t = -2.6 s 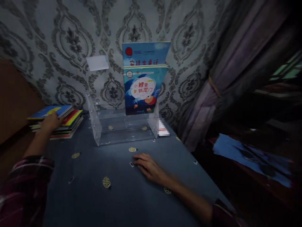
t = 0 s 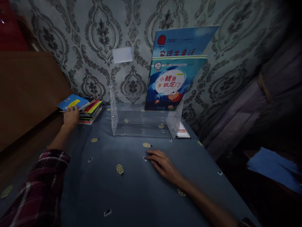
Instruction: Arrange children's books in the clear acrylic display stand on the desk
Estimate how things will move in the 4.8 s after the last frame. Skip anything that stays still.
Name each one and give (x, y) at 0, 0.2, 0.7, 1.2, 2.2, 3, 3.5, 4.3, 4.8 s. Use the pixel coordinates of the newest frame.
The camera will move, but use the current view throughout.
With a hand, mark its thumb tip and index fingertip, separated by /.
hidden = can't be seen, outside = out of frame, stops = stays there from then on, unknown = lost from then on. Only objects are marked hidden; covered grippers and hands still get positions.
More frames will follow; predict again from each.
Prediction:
blue book with yellow heart cover: (74, 103) (72, 104) (70, 110) (71, 122) (83, 138) (87, 141) (99, 152) (121, 172) (141, 172)
left hand: (76, 112)/(76, 108) (77, 113)/(76, 108) (76, 120)/(76, 116) (80, 132)/(78, 127) (89, 146)/(91, 142) (80, 135)/(77, 133) (92, 141)/(90, 137) (120, 153)/(120, 145) (140, 152)/(140, 145)
right hand: (152, 160)/(145, 159) (151, 160)/(145, 159) (151, 160)/(146, 159) (151, 160)/(145, 159) (150, 160)/(145, 159) (150, 161)/(144, 160) (150, 161)/(144, 159) (151, 158)/(145, 154) (154, 155)/(147, 148)

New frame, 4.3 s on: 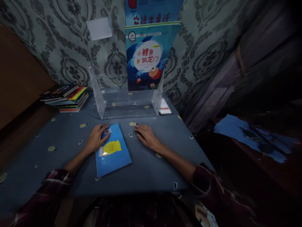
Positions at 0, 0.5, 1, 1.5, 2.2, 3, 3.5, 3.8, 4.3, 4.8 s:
blue book with yellow heart cover: (112, 148) (129, 146) (132, 146) (131, 146) (131, 147) (132, 147) (132, 144) (131, 143) (131, 144) (130, 145)
left hand: (109, 133)/(109, 126) (127, 130)/(128, 125) (118, 131)/(124, 130) (121, 133)/(124, 133) (122, 131)/(124, 132) (122, 131)/(124, 132) (146, 173)/(148, 152) (143, 170)/(148, 153) (122, 134)/(123, 128) (153, 169)/(151, 152)
right hand: (137, 134)/(132, 131) (140, 130)/(134, 126) (134, 134)/(129, 129) (133, 136)/(131, 127) (133, 135)/(131, 127) (135, 133)/(132, 127) (137, 129)/(133, 123) (137, 129)/(135, 123) (165, 127)/(164, 121) (138, 130)/(134, 125)

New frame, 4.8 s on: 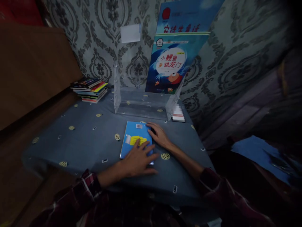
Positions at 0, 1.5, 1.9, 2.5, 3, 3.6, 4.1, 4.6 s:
blue book with yellow heart cover: (137, 141) (132, 138) (133, 138) (136, 136) (138, 133) stops
left hand: (155, 168)/(157, 153) (140, 141)/(143, 141) (136, 153)/(142, 141) (139, 157)/(139, 138) (142, 152)/(141, 136) (137, 154)/(138, 138) (130, 152)/(135, 139) (128, 150)/(133, 140)
right hand: (148, 130)/(144, 125) (150, 128)/(144, 123) (154, 132)/(150, 128) (155, 131)/(152, 126) (152, 136)/(146, 131) (152, 158)/(145, 150) (138, 165)/(130, 156) (149, 159)/(143, 155)

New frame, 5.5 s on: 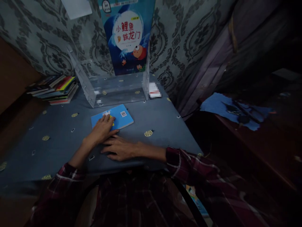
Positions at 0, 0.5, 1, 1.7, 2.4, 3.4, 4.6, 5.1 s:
left hand: (116, 129)/(115, 120) (129, 124)/(126, 116) (128, 122)/(126, 117) (127, 121)/(126, 117) (125, 127)/(124, 117) (102, 126)/(100, 119) (112, 140)/(113, 132) (111, 142)/(113, 132)
right hand: (107, 155)/(102, 153) (136, 111)/(133, 114) (134, 112)/(129, 112) (135, 112)/(129, 112) (133, 119)/(130, 121) (133, 118)/(128, 118) (120, 135)/(118, 136) (119, 145)/(117, 147)

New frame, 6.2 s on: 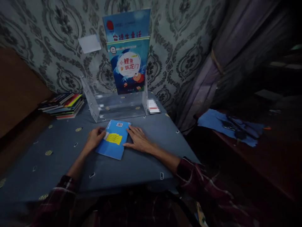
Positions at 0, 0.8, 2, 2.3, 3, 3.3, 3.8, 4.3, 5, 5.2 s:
blue book with yellow heart cover: (114, 139) (115, 138) (121, 138) (121, 139) (122, 138) (122, 139) (122, 139) (122, 138) (111, 139) (111, 139)
right hand: (122, 145)/(125, 129) (123, 146)/(130, 123) (133, 133)/(125, 131) (115, 133)/(108, 129) (133, 127)/(126, 123) (134, 125)/(129, 118) (135, 124)/(129, 118) (135, 125)/(128, 120) (134, 125)/(128, 122) (134, 126)/(128, 123)

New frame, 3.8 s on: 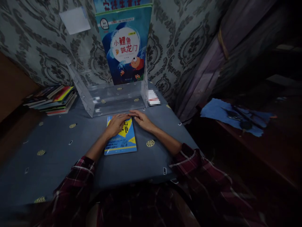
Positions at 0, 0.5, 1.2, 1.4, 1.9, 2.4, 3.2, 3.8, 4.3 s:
blue book with yellow heart cover: (120, 134) (120, 133) (109, 135) (109, 135) (109, 135) (109, 135) (110, 135) (109, 132) (110, 132)
left hand: (123, 121)/(131, 118) (128, 126)/(132, 124) (124, 135)/(127, 129) (127, 128)/(125, 125) (128, 126)/(125, 125) (128, 125)/(126, 126) (112, 151)/(118, 135) (120, 149)/(119, 137) (120, 147)/(120, 141)
right hand: (134, 118)/(127, 111) (134, 119)/(126, 113) (134, 119)/(127, 116) (133, 120)/(127, 117) (135, 119)/(128, 115) (135, 120)/(128, 115) (131, 125)/(125, 117) (124, 121)/(119, 115) (125, 134)/(119, 130)

